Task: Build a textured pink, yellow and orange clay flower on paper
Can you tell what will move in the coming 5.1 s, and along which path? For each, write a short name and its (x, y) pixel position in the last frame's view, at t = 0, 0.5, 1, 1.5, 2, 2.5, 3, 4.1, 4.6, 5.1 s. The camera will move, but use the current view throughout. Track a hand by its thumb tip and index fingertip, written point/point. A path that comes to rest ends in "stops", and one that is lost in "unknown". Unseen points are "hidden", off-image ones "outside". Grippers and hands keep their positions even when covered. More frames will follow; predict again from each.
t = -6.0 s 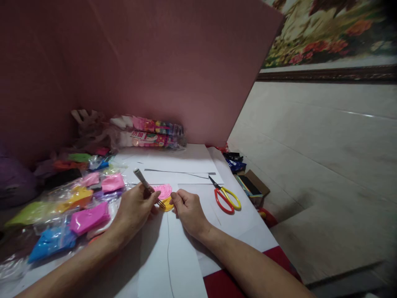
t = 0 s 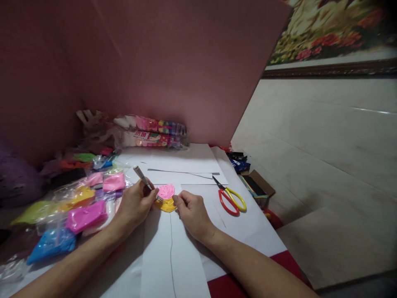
small metal fork: (148, 184) (145, 183) (145, 183) (136, 180) (124, 178) (131, 181) (135, 181) hidden (135, 181) (137, 182)
left hand: (159, 188)/(153, 191) (155, 188)/(150, 192) (153, 188)/(149, 192) (149, 183)/(144, 187) (144, 179)/(138, 184) (146, 183)/(141, 186) (148, 185)/(145, 190) unknown

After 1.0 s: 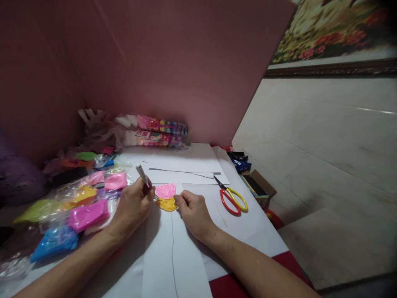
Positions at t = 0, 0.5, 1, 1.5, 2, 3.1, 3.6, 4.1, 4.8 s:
small metal fork: (146, 182) (138, 179) (126, 177) (133, 180) (137, 180) hidden (136, 180) (138, 181) (141, 183)
left hand: (154, 188)/(151, 191) (151, 183)/(145, 186) (146, 178)/(140, 183) (147, 182)/(143, 185) (149, 184)/(146, 189) unknown

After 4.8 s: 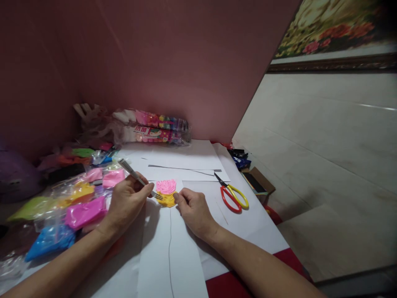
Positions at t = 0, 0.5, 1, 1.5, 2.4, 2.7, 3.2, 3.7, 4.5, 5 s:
small metal fork: (140, 180) (144, 182) (148, 185) (144, 182) (136, 180) (133, 179) (148, 185) (150, 185) (142, 180) (139, 179)
left hand: (154, 183)/(148, 187) (157, 188)/(151, 190) (162, 189)/(155, 193) (155, 188)/(152, 190) unknown

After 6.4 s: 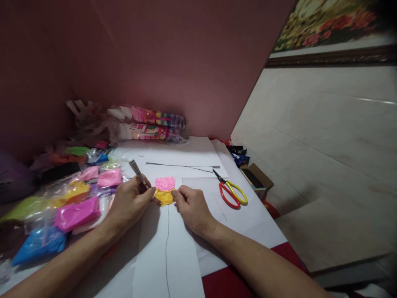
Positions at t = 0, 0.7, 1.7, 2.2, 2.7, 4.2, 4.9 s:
small metal fork: (143, 181) (141, 188) (142, 175) (140, 174) (141, 175) (137, 176) (136, 173)
left hand: (157, 187)/(151, 190) (157, 188)/(159, 194) (154, 175)/(150, 183) (153, 175)/(150, 182) (153, 176)/(149, 185) (151, 175)/(149, 186) (147, 174)/(144, 183)
right hand: (174, 191)/(179, 205) (175, 193)/(171, 188) (175, 190)/(175, 202) stops

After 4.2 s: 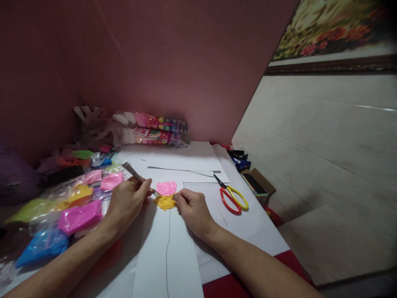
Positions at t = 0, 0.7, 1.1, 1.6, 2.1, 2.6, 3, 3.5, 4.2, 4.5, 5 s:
small metal fork: (140, 180) (139, 176) (139, 177) (133, 174) (137, 177) (146, 183) (195, 185) (181, 175) (180, 180) (177, 186) (173, 189)
left hand: (154, 179)/(151, 189) (150, 177)/(146, 187) (150, 177)/(147, 184) (145, 173)/(143, 184) (148, 177)/(145, 187) (160, 186)/(159, 192) (173, 219)/(179, 207) outside/(193, 237) outside/(189, 244) (175, 288)/(187, 247) (178, 261)/(182, 252)
right hand: (176, 195)/(177, 207) (176, 195)/(177, 207) (176, 195)/(177, 206) (176, 195)/(178, 207) (175, 195)/(177, 207) (175, 197)/(172, 191) (183, 190)/(181, 195) (166, 183)/(170, 186) (165, 183)/(168, 187) (163, 189)/(165, 194) (160, 193)/(162, 198)

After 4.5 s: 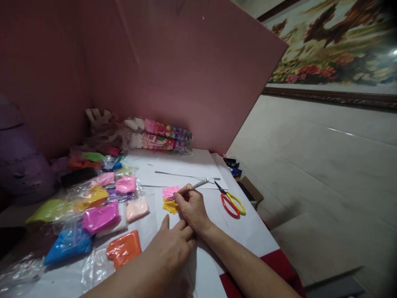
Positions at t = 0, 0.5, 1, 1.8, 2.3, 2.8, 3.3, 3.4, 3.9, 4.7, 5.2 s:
small metal fork: (189, 190) (185, 193) (185, 192) (190, 192) (198, 181) (182, 183) (176, 183) (177, 180) (169, 180) (176, 179) (181, 170)
left hand: (190, 282)/(198, 246) (191, 258)/(193, 251) (192, 252)/(193, 250) (194, 249)/(195, 241) (190, 252)/(194, 244) (193, 251)/(195, 241) stops
right hand: (176, 192)/(178, 197) (174, 195)/(175, 200) (175, 197)/(175, 201) (179, 194)/(182, 199) (185, 185)/(185, 189) (174, 192)/(173, 196) (171, 191)/(171, 196) (170, 190)/(171, 196) (164, 190)/(165, 194) (170, 190)/(170, 194) (172, 182)/(172, 185)

